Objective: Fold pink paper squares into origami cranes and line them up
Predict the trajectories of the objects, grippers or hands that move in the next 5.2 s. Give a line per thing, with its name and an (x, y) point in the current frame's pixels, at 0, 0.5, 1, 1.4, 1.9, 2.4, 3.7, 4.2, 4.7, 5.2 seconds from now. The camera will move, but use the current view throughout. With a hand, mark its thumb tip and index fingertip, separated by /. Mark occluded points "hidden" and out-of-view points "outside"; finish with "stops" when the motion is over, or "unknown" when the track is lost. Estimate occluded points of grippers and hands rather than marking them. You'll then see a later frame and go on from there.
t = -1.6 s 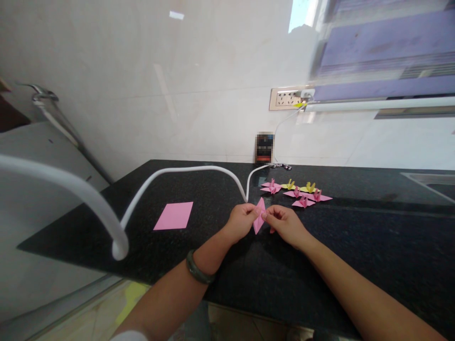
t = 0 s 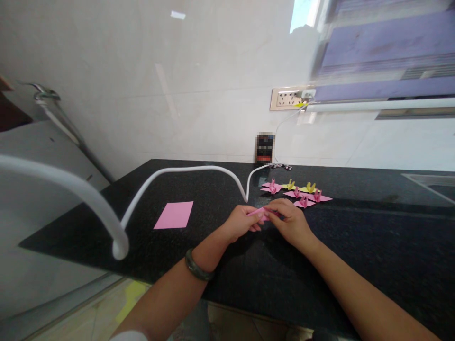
left hand: (264, 213)/(266, 219) (263, 213)/(265, 220) (265, 215)/(265, 217) (264, 217)/(265, 220) (262, 214)/(263, 221) (265, 217)/(265, 220) (264, 216)/(261, 218) (262, 212)/(262, 212) (261, 214)/(261, 214) (262, 215)/(260, 209)
right hand: (270, 213)/(265, 209) (269, 214)/(263, 211) (269, 215)/(267, 214) (269, 218)/(266, 219) (268, 217)/(263, 218) (267, 216)/(263, 213) (266, 217)/(265, 222) (269, 212)/(267, 214) (267, 214)/(262, 210) (266, 215)/(263, 215)

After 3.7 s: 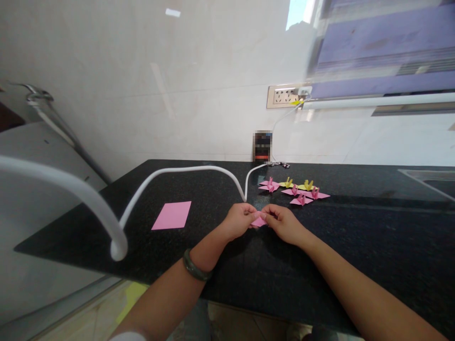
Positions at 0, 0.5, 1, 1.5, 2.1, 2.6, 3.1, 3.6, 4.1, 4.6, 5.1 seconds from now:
partly folded pink paper crane: (259, 220) (259, 213) (258, 214) (259, 215) (259, 216) (257, 209) (257, 211) (257, 213) stops
left hand: (262, 214)/(259, 217) (260, 211)/(260, 210) (259, 212)/(259, 212) (260, 214)/(258, 208) (260, 213)/(259, 214) (257, 206)/(257, 204) (260, 210)/(260, 209) (259, 211)/(261, 211) stops
right hand: (264, 215)/(263, 220) (267, 210)/(265, 213) (264, 213)/(260, 208) (264, 213)/(261, 214) (264, 215)/(262, 218) (265, 215)/(260, 211) (266, 211)/(262, 207) (267, 215)/(259, 213) (268, 214)/(262, 213) (268, 213)/(262, 213) (266, 217)/(261, 216)

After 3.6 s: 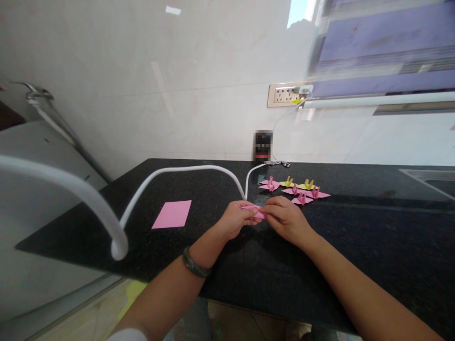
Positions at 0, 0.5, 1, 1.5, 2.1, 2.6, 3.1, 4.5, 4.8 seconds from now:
partly folded pink paper crane: (257, 212) (258, 213) (259, 214) (258, 215) (260, 215) (260, 215) (263, 203) (260, 209) (260, 209)
left hand: (259, 210)/(261, 210) (260, 209)/(260, 211) (263, 213)/(263, 209) (261, 212)/(261, 212) (262, 212)/(261, 211) (261, 210)/(261, 212) (260, 207)/(257, 201) (261, 210)/(262, 211) (260, 210)/(261, 211)
right hand: (268, 215)/(259, 212) (268, 213)/(262, 212) (268, 212)/(263, 212) (266, 216)/(261, 216) (265, 212)/(261, 212) (265, 212)/(262, 215) (270, 204)/(266, 206) (266, 209)/(265, 208) (266, 208)/(264, 209)

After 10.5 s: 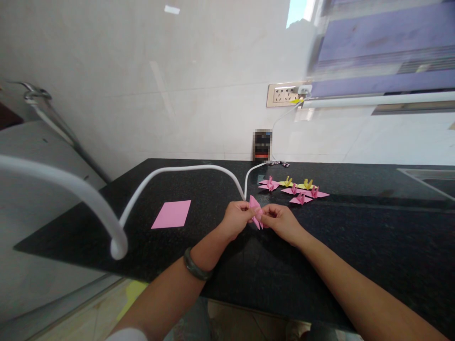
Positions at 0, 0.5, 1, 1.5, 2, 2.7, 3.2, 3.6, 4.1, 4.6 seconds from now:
left hand: (260, 208)/(259, 213) (265, 217)/(264, 218) (263, 216)/(262, 216) (265, 216)/(263, 215) (260, 211)/(262, 213) (263, 211)/(261, 208) (262, 210)/(263, 211) (264, 212)/(266, 215) (261, 209)/(259, 207) (258, 206)/(261, 205)
right hand: (260, 216)/(261, 218) (265, 208)/(265, 209) (264, 213)/(264, 210) (266, 215)/(261, 214) (269, 214)/(262, 216) (267, 208)/(269, 195) (269, 207)/(262, 200) (267, 209)/(265, 209) (266, 210)/(263, 207) (270, 211)/(265, 212)

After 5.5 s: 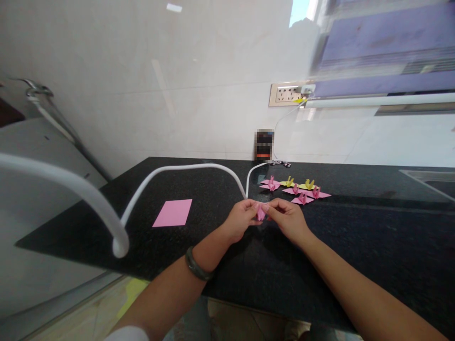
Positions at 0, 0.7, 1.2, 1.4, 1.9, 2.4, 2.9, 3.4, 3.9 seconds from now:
left hand: (259, 204)/(262, 209) (259, 204)/(261, 208) (265, 213)/(263, 208) (261, 210)/(264, 207) (263, 212)/(265, 210) (263, 212)/(266, 214) (261, 209)/(258, 200) (264, 211)/(263, 214) (262, 208)/(263, 207)
right hand: (267, 208)/(265, 211) (265, 211)/(262, 208) (268, 209)/(265, 209) (268, 209)/(265, 210) (268, 209)/(263, 205) (267, 210)/(261, 207) (268, 208)/(265, 207) (267, 208)/(264, 209) (265, 212)/(263, 200)

